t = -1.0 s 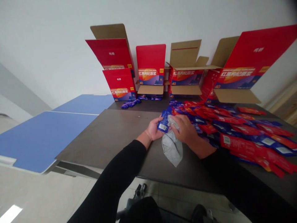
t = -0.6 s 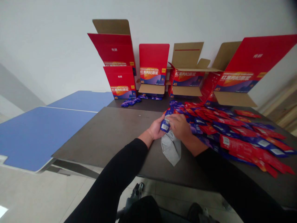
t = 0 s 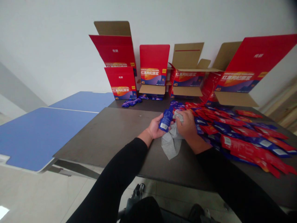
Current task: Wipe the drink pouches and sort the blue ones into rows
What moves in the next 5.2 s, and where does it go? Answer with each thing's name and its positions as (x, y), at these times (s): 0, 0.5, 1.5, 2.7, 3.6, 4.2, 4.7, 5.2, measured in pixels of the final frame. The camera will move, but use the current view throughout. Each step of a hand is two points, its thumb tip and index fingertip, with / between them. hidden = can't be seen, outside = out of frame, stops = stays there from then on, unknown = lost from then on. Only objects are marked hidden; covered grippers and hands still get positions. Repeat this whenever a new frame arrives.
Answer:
grey wiping cloth: (172, 141) (168, 148) (170, 147) (165, 145) (170, 141) (168, 141) (166, 144) (165, 145)
blue drink pouch: (166, 120) (166, 117) (162, 117) (164, 115) (166, 121) (164, 124) (155, 114) (159, 115)
left hand: (163, 114)/(171, 116) (166, 116)/(168, 121) (162, 114)/(169, 113) (165, 114)/(169, 120) (167, 120)/(171, 117) (166, 117)/(169, 115) (155, 111)/(156, 106) (164, 114)/(159, 114)
right hand: (177, 118)/(175, 113) (163, 127)/(159, 125) (165, 128)/(162, 125) (163, 127)/(159, 125) (179, 115)/(178, 111) (171, 120)/(169, 117) (164, 128)/(163, 128) (163, 130)/(162, 130)

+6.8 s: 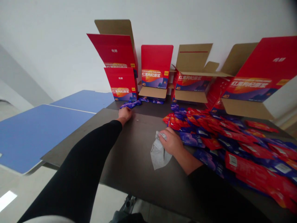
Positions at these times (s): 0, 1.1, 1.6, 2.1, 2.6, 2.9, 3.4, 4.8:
blue drink pouch: hidden (140, 103) (139, 103) (139, 106) (145, 118) (147, 126) (150, 125) (159, 135)
left hand: (129, 112)/(130, 112) (143, 104)/(138, 102) (141, 106)/(135, 102) (141, 109)/(136, 106) (144, 124)/(141, 117) (145, 133)/(143, 123) (152, 129)/(146, 120) (159, 128)/(165, 133)
right hand: (160, 135)/(159, 136) (160, 137)/(159, 136) (160, 136)/(159, 135) (160, 135)/(158, 134) (160, 135)/(158, 133) (159, 134)/(158, 133) (160, 133)/(159, 132) (168, 128)/(166, 122)

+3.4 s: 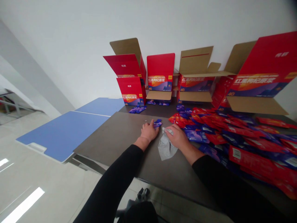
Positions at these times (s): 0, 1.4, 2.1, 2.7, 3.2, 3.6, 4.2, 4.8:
blue drink pouch: (157, 124) (165, 132) (163, 126) (164, 131) (161, 126) (164, 131) (160, 122) (163, 127)
left hand: (159, 128)/(153, 120) (165, 126)/(171, 130) (163, 123)/(165, 131) (164, 124)/(169, 131) (160, 122)/(168, 122) (163, 126)/(170, 127) (160, 122)/(161, 120) (162, 121)/(169, 125)
right hand: (166, 131)/(165, 130) (173, 125)/(171, 121) (160, 139)/(155, 137) (178, 122)/(177, 120) (163, 136)/(159, 133) (172, 127)/(170, 123) (176, 125)/(174, 122) (163, 137)/(159, 136)

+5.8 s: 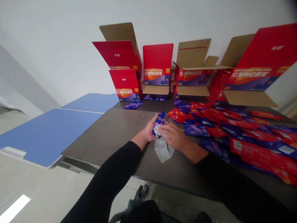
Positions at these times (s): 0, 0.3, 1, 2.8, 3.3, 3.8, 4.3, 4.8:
blue drink pouch: (159, 123) (161, 125) (162, 132) hidden hidden hidden hidden hidden
blue drink pouch: hidden hidden hidden (138, 103) (138, 103) (138, 103) (139, 102) (143, 99)
left hand: (157, 115)/(166, 122) (161, 117)/(167, 125) (166, 133)/(167, 129) unknown
right hand: (162, 135)/(156, 132) (161, 132)/(155, 131) (172, 122)/(170, 117) (166, 129)/(165, 122) (168, 127)/(165, 125) stops

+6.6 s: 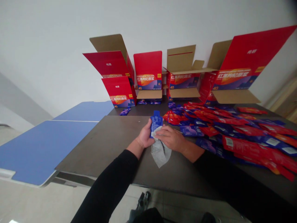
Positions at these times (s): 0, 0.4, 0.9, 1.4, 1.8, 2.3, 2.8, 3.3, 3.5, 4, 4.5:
grey wiping cloth: (161, 152) (164, 152) (162, 153) (160, 155) (163, 152) (163, 145) (162, 149) (162, 151) (165, 152) (161, 154) (161, 155)
blue drink pouch: (156, 124) (160, 133) (155, 128) (157, 136) (158, 132) (151, 126) (153, 130) (156, 131) (158, 135) (154, 131) (155, 138)
left hand: (152, 119)/(163, 122) (158, 124)/(166, 128) (152, 120)/(163, 124) (160, 124)/(165, 131) (159, 124)/(166, 128) (151, 121)/(154, 119) (146, 122)/(156, 120) (156, 121)/(164, 124) (159, 124)/(166, 127) (155, 120)/(163, 126) (162, 124)/(164, 131)
right hand: (160, 139)/(154, 137) (168, 126)/(163, 123) (163, 135)/(156, 134) (164, 128)/(159, 125) (173, 121)/(170, 118) (173, 122)/(171, 119) (165, 129)/(162, 126) (163, 132)/(157, 129) (167, 127)/(163, 123) (161, 136)/(155, 134) (163, 129)/(159, 126)

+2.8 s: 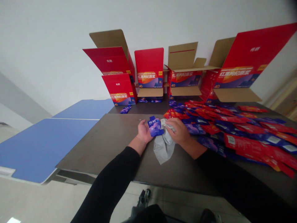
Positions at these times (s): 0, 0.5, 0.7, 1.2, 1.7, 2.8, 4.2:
blue drink pouch: (155, 127) (159, 129) (161, 132) (157, 128) (159, 135) (150, 125) hidden
left hand: (147, 120)/(157, 118) (158, 119)/(165, 122) (161, 121)/(167, 125) (156, 118)/(164, 123) (163, 122)/(165, 129) (149, 119)/(152, 119) (161, 111)/(162, 111)
right hand: (166, 127)/(163, 124) (164, 129)/(158, 127) (168, 124)/(164, 121) (162, 133)/(156, 132) (165, 127)/(160, 124) (164, 131)/(162, 131) (163, 132)/(162, 131)

